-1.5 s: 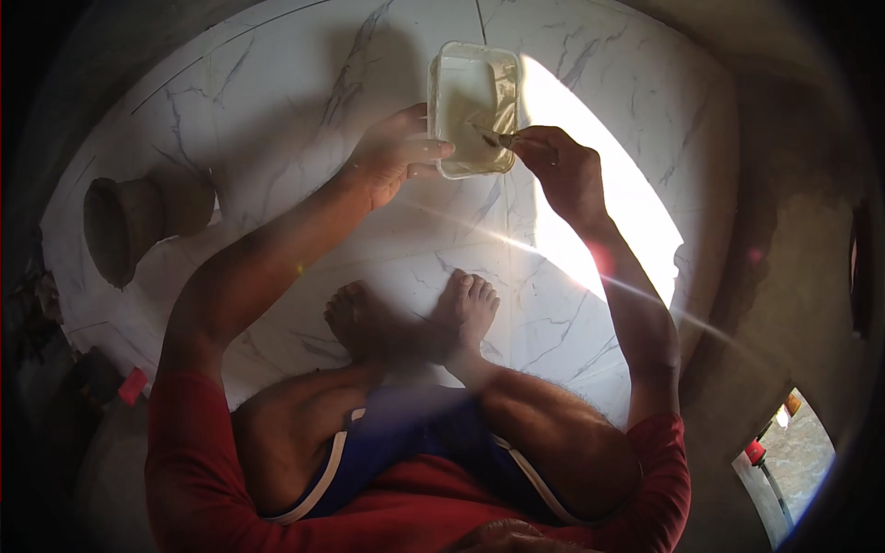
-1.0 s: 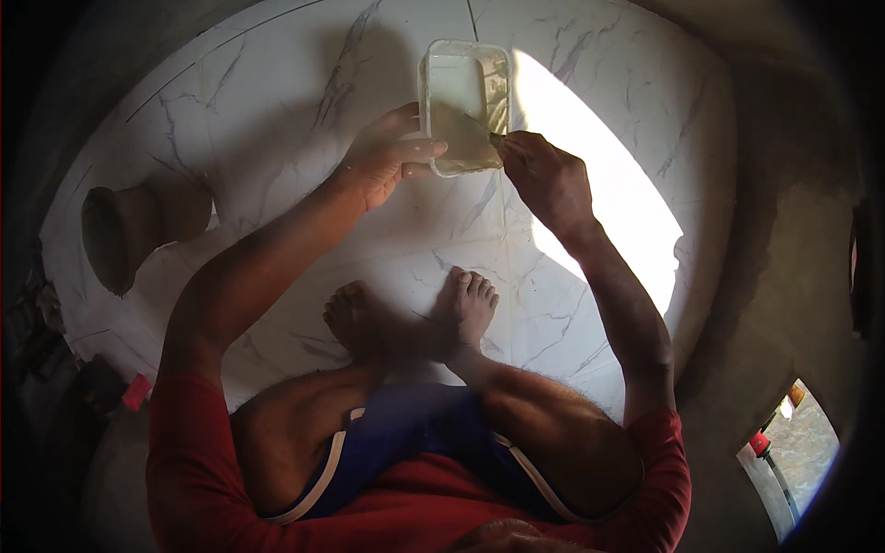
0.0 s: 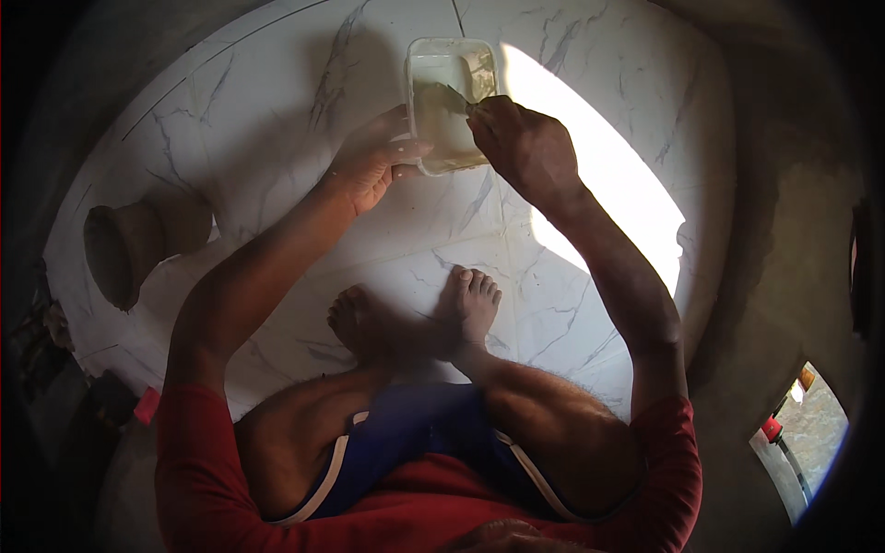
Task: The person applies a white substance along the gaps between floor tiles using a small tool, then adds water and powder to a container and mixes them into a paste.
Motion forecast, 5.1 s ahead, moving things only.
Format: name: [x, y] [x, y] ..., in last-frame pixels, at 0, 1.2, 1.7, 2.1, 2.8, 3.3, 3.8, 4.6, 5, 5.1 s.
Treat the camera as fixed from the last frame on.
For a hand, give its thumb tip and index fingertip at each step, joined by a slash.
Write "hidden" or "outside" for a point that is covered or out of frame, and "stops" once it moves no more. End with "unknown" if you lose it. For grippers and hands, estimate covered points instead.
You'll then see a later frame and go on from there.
rectangular white plastic container: [451, 105] [449, 116] [441, 107] [431, 106] [433, 110] [436, 105] [438, 106] [430, 96] [418, 74] [423, 68]
small metal putty knife: [463, 106] [472, 103] [438, 152] [437, 109] [462, 156] [459, 138] [460, 86] [467, 124] [442, 111] [462, 100]
left hand: [425, 147]/[422, 110] [421, 154]/[421, 126] [420, 150]/[417, 119] [413, 147]/[408, 118] [408, 147]/[403, 122] [410, 145]/[407, 114] [408, 146]/[409, 118] [411, 136]/[406, 108] [407, 116]/[401, 90] [412, 109]/[407, 84]
right hand: [476, 125]/[492, 119] [483, 118]/[495, 112] [455, 160]/[462, 155] [453, 125]/[457, 116] [476, 163]/[480, 154] [478, 144]/[474, 137] [473, 94]/[475, 82] [493, 151]/[492, 135] [478, 156]/[465, 120] [486, 127]/[486, 100]

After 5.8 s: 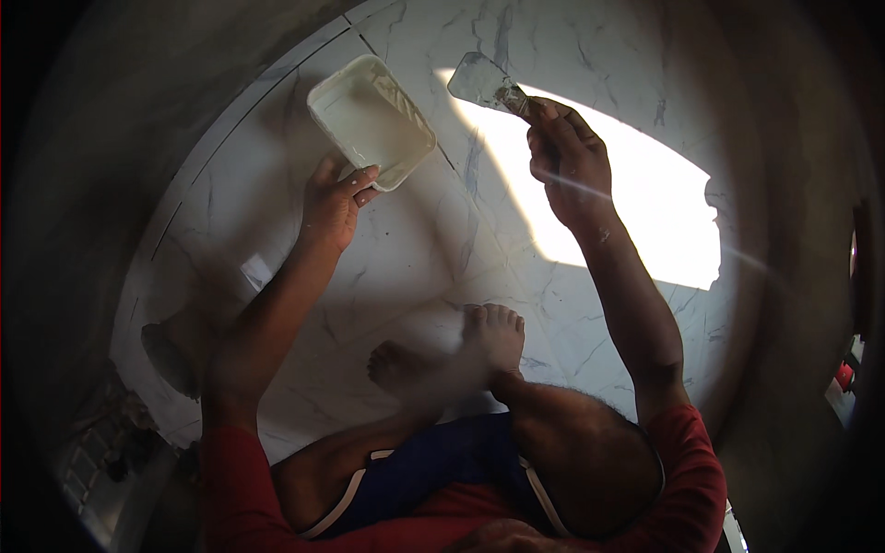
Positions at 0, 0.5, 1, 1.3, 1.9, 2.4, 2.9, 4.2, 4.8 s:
rectangular white plastic container: [372, 122] [389, 132] [393, 135] [393, 137] [392, 134] [379, 121] [351, 90] [325, 79] [273, 255]
small metal putty knife: [503, 94] [537, 118] [544, 125] [543, 126] [541, 128] [538, 129] [535, 127] [502, 155] [440, 135]
left hand: [373, 172]/[362, 144] [390, 183]/[373, 158] [395, 191]/[378, 161] [396, 192]/[379, 162] [394, 186]/[377, 158] [384, 174]/[367, 143] [360, 136]/[343, 111] [324, 108]/[321, 103] [275, 308]/[276, 279]
right hand: [548, 106]/[531, 111] [576, 135]/[560, 134] [580, 143]/[566, 141] [580, 143]/[566, 142] [577, 145]/[565, 142] [573, 144]/[562, 142] [570, 142]/[559, 142] [521, 143]/[524, 141] [437, 121]/[451, 118]

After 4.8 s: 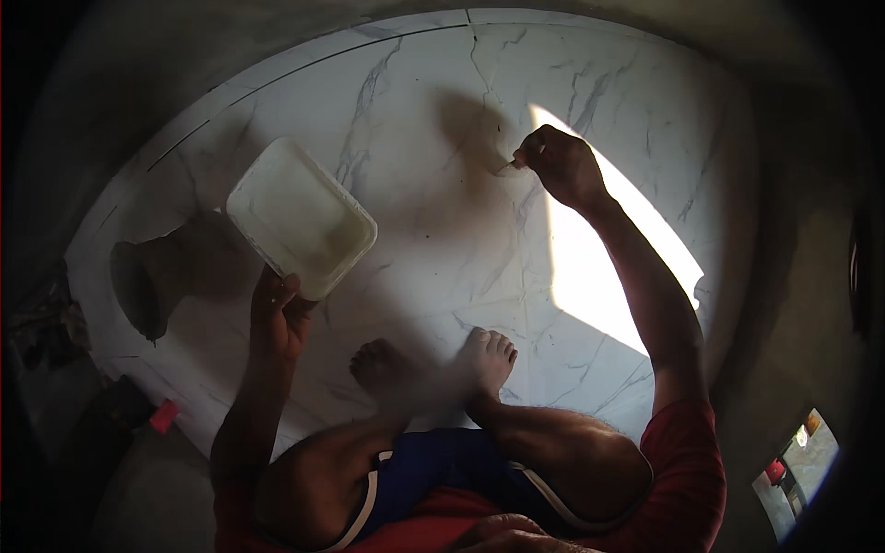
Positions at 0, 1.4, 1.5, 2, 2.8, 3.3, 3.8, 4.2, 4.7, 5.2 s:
rectangular white plastic container: [301, 218] [303, 289] stops
small metal putty knife: [513, 163] [494, 27] [483, 12] [486, 8] [532, 21] [573, 18] [512, 199] [516, 130] [534, 20] [518, 23]
left hand: [291, 279]/[292, 245] [294, 347]/[290, 305] [293, 349]/[290, 305] [290, 351]/[288, 309] [282, 355]/[281, 317] [290, 347]/[288, 313] [290, 352]/[283, 320] stops
right hand: [517, 150]/[527, 152] [495, 8]/[503, 9] outside [501, 4]/[502, 5] [548, 11]/[546, 17] [587, 12]/[586, 19] [525, 185]/[532, 186] [522, 112]/[535, 115] [541, 1]/[543, 9] [532, 10]/[539, 14]

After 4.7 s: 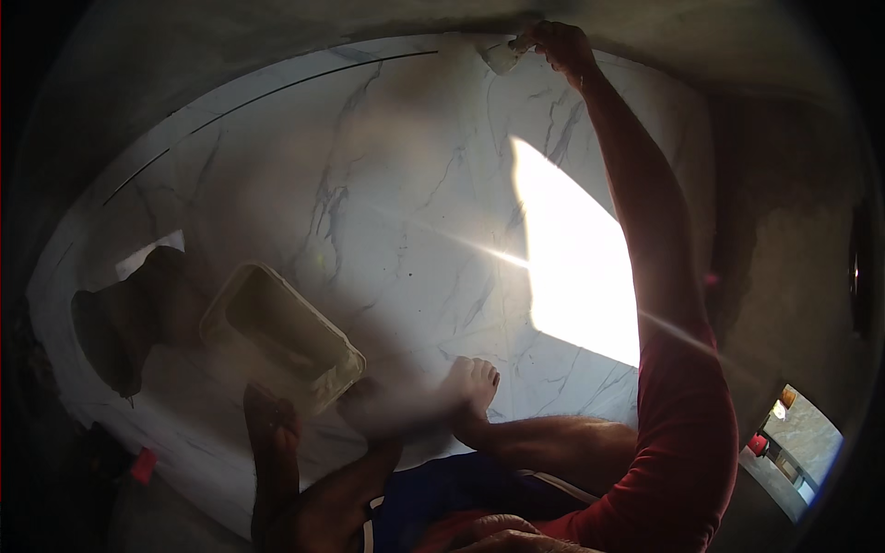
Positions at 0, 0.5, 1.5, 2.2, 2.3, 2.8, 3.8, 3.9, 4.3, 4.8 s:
small metal putty knife: [513, 48] [500, 53] [549, 49] [509, 122] [516, 90] [549, 42] [508, 80] [516, 66] [557, 48] [573, 56]
right hand: [523, 30]/[522, 37] [516, 41]/[520, 44] [566, 42]/[560, 47] [518, 103]/[523, 107] [525, 74]/[529, 79] [564, 39]/[560, 40] [519, 63]/[524, 70] [531, 49]/[529, 53] [575, 42]/[571, 42] [580, 52]/[589, 58]

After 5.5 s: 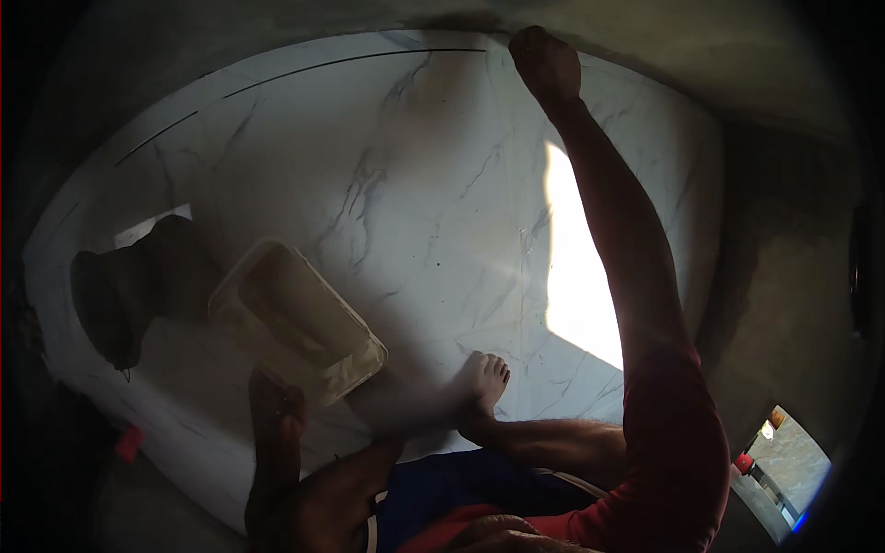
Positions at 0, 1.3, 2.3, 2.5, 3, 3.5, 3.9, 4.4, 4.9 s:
small metal putty knife: hidden [484, 57] [515, 44] [523, 41] [496, 47] [528, 51] [508, 56] [499, 101] [534, 280]
right hand: [518, 41]/[531, 48] [495, 63]/[503, 62] [526, 49]/[529, 43] [529, 45]/[532, 39] [513, 44]/[518, 43] [533, 54]/[546, 57] [513, 53]/[525, 59] [520, 105]/[523, 101] [544, 274]/[548, 270]

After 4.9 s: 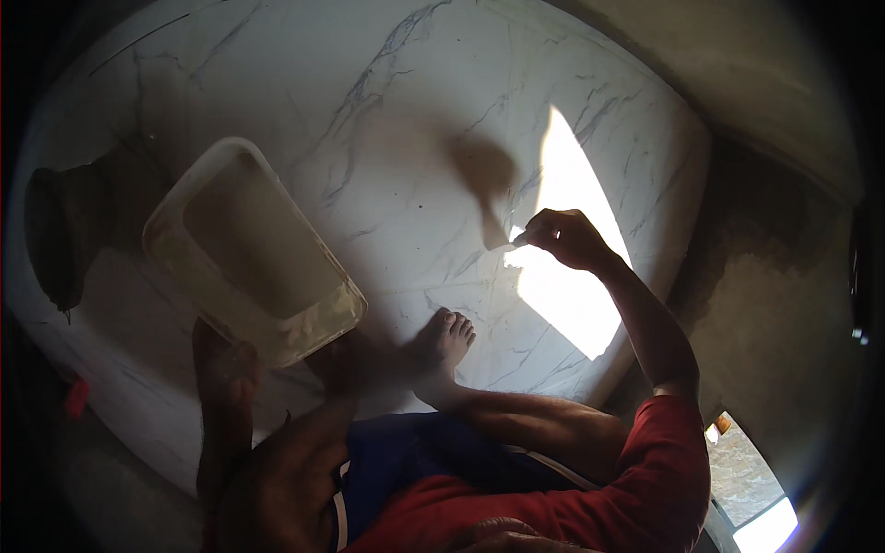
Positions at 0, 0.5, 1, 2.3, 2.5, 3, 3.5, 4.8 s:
small metal putty knife: [516, 242] [528, 78] [529, 68] [538, 68] [536, 37] [535, 50] [499, 13] [511, 13]
right hand: [528, 237]/[532, 234] [545, 72]/[550, 78] [539, 54]/[543, 56] [550, 98]/[552, 79] [545, 61]/[549, 42] [549, 71]/[552, 53] [519, 30]/[523, 14] [530, 29]/[529, 12]

